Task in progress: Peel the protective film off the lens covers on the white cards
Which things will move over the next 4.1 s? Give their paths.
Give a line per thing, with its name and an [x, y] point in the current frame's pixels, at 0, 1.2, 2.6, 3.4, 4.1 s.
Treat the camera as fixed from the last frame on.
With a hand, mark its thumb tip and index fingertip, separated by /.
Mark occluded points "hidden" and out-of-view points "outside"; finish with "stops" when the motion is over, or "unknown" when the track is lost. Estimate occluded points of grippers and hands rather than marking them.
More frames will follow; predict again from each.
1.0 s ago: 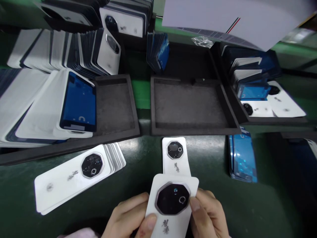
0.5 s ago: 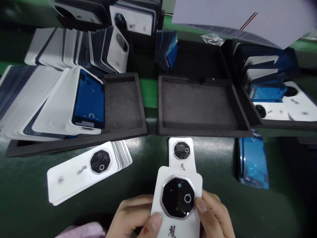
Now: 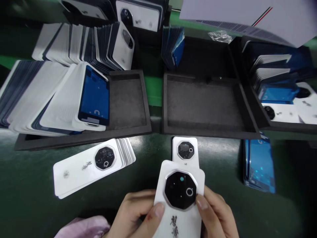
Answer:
white card with black lens cover: [177, 212] [172, 205] [171, 202] [186, 176] [191, 194]
small stack of white cards: [186, 157] [186, 157] [186, 157] [184, 172] [188, 189]
left hand: [164, 202]/[165, 235] [167, 195]/[166, 220] [166, 197]/[166, 220] [183, 210]/[175, 169] [179, 201]/[172, 164]
right hand: [196, 192]/[186, 182] [197, 180]/[198, 187] [188, 175]/[189, 178] [184, 173]/[194, 154] [189, 178]/[186, 164]

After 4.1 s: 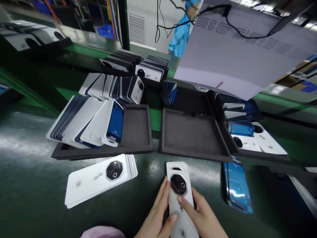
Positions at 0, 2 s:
white card with black lens cover: [182, 206] [104, 176]
small stack of white cards: [179, 197] [96, 179]
left hand: [172, 214]/[167, 180] [94, 165]/[118, 156]
right hand: [180, 190]/[178, 180] [113, 209]/[101, 206]

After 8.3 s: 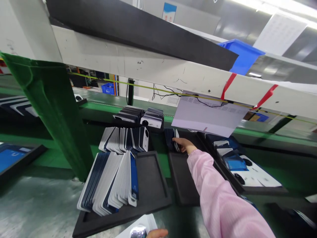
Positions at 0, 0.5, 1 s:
white card with black lens cover: [136, 231] [136, 231] outside

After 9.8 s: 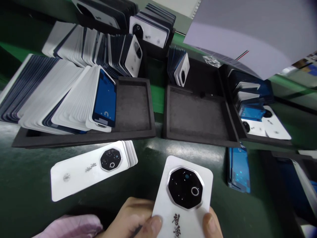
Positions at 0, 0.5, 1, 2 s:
white card with black lens cover: [180, 212] [168, 209] [158, 194] [167, 208]
left hand: [160, 220]/outside [160, 204]/[162, 224] [159, 189]/[150, 206] [165, 205]/[148, 220]

